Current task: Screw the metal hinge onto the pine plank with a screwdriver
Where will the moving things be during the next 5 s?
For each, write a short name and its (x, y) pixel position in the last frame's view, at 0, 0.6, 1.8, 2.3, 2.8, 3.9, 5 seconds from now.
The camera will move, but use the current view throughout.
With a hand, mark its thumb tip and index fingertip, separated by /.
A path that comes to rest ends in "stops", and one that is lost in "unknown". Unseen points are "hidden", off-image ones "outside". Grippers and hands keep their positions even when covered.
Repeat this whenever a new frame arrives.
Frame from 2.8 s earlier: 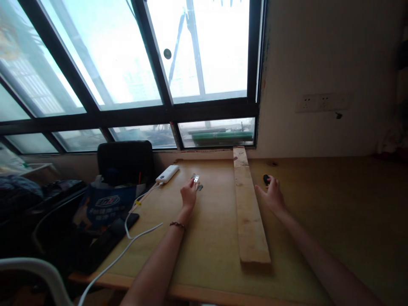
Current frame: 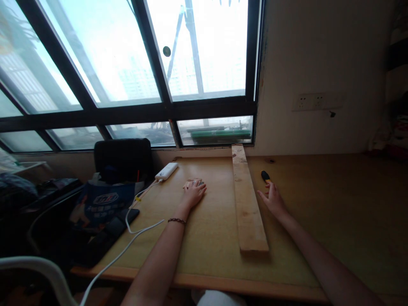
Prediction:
pine plank: (246, 197) (246, 197) (191, 183) (169, 188) (167, 188) stops
yellow and black screwdriver: (268, 181) (268, 181) (268, 181) (268, 181) (268, 181) (238, 195) (209, 188)
left hand: (205, 189)/(206, 186) (212, 188)/(211, 181) (185, 175)/(187, 179) (164, 181)/(164, 183) (161, 182)/(161, 184) (230, 196)/(233, 190) (212, 193)/(206, 193)
right hand: (259, 191)/(265, 184) (257, 191)/(262, 184) (256, 190)/(261, 186) (256, 191)/(261, 185) (258, 190)/(262, 184) (258, 189)/(253, 198) (267, 185)/(263, 191)

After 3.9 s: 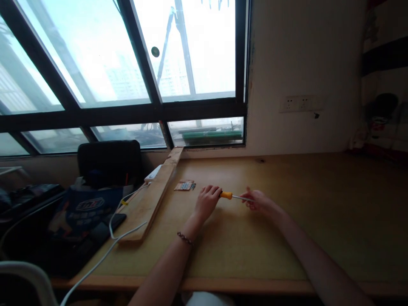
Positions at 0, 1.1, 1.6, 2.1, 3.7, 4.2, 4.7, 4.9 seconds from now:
yellow and black screwdriver: (228, 196) (200, 189) (196, 189) stops
left hand: (220, 197)/(223, 190) (202, 194)/(197, 194) (198, 193)/(193, 195) (200, 193)/(194, 194) (227, 189)/(223, 177) unknown
right hand: (247, 188)/(243, 198) (256, 184)/(253, 191) (255, 185)/(252, 191) (254, 185)/(252, 192) (244, 186)/(249, 175) unknown

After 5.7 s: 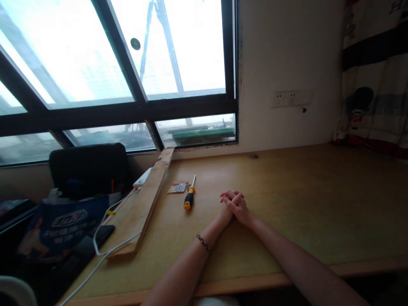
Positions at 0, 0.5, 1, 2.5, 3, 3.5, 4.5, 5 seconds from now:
right hand: (225, 199)/(221, 198) (225, 198)/(221, 197) (226, 198)/(221, 198) (226, 198)/(221, 197) (226, 198)/(223, 193) (230, 199)/(228, 185) (230, 193)/(233, 206) (230, 195)/(232, 206)

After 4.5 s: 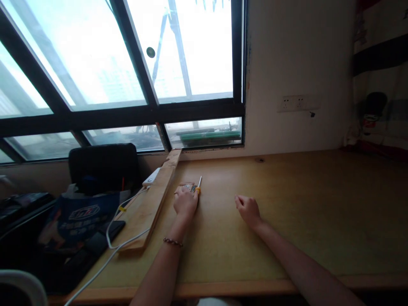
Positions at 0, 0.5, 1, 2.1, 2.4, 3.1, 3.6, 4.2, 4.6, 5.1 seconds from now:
yellow and black screwdriver: (198, 190) (199, 192) (234, 193) (280, 186) (281, 188) (282, 189) (287, 188) (292, 187) (290, 185) (292, 189)
left hand: (197, 189)/(189, 189) (203, 195)/(195, 197) (230, 199)/(234, 204) (228, 204)/(229, 205) (229, 204)/(229, 206) (228, 204)/(228, 207) (228, 205)/(228, 207) (228, 203)/(227, 205) (220, 198)/(220, 199) (196, 189)/(194, 187)
right hand: (237, 196)/(239, 209) (236, 198)/(238, 209) (234, 194)/(230, 198) (280, 188)/(284, 191) (281, 190)/(285, 192) (280, 190)/(286, 192) (286, 190)/(291, 192) (290, 189)/(296, 191) (284, 185)/(291, 183) (263, 187)/(265, 183)

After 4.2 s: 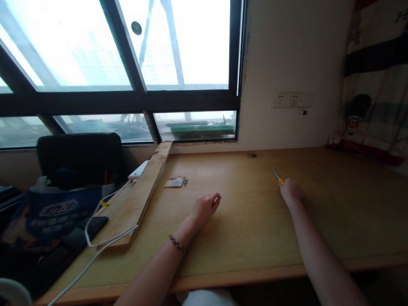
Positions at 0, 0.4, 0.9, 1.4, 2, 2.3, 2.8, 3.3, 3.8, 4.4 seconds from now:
small metal hinge: (185, 183) (185, 183) (185, 183) (186, 183) (188, 183) (205, 181) (233, 194) (231, 195) (257, 179) (266, 184)
left hand: (219, 198)/(219, 200) (211, 192)/(211, 193) (187, 183)/(184, 181) (187, 185)/(185, 184) (186, 184)/(183, 183) (205, 184)/(206, 186) (234, 196)/(234, 198) (232, 195)/(234, 197) (207, 186)/(207, 185) (184, 184)/(182, 183)
right hand: (279, 184)/(285, 185) (275, 180)/(281, 178) (254, 182)/(257, 178) (252, 183)/(254, 180) (251, 183)/(253, 181) (241, 188)/(240, 186) (235, 193)/(235, 189) (233, 196)/(232, 193) (256, 180)/(256, 180) (265, 185)/(267, 182)

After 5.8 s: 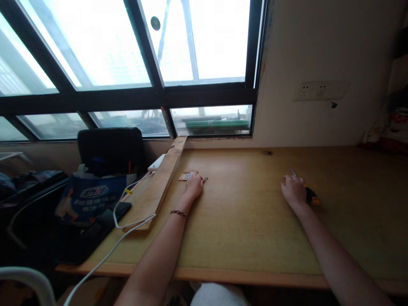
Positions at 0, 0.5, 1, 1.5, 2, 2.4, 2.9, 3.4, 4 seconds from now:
bunch of small screws: (205, 178) (241, 184) (248, 190) (274, 186) (282, 188) (285, 186) (289, 185) (291, 185) (295, 184)
left hand: (203, 179)/(202, 181) (240, 186)/(237, 189) (246, 194)/(247, 192) (246, 193)/(246, 191) (247, 197)/(247, 196) (248, 197)/(247, 196) (247, 197)/(247, 197) (241, 193)/(240, 191) (171, 188)/(153, 180)
right hand: (282, 182)/(283, 179) (249, 190)/(246, 187) (247, 193)/(244, 192) (271, 186)/(272, 187) (281, 190)/(284, 189) (284, 187)/(289, 186) (288, 185)/(291, 185) (271, 181)/(271, 181) (218, 224)/(216, 228)

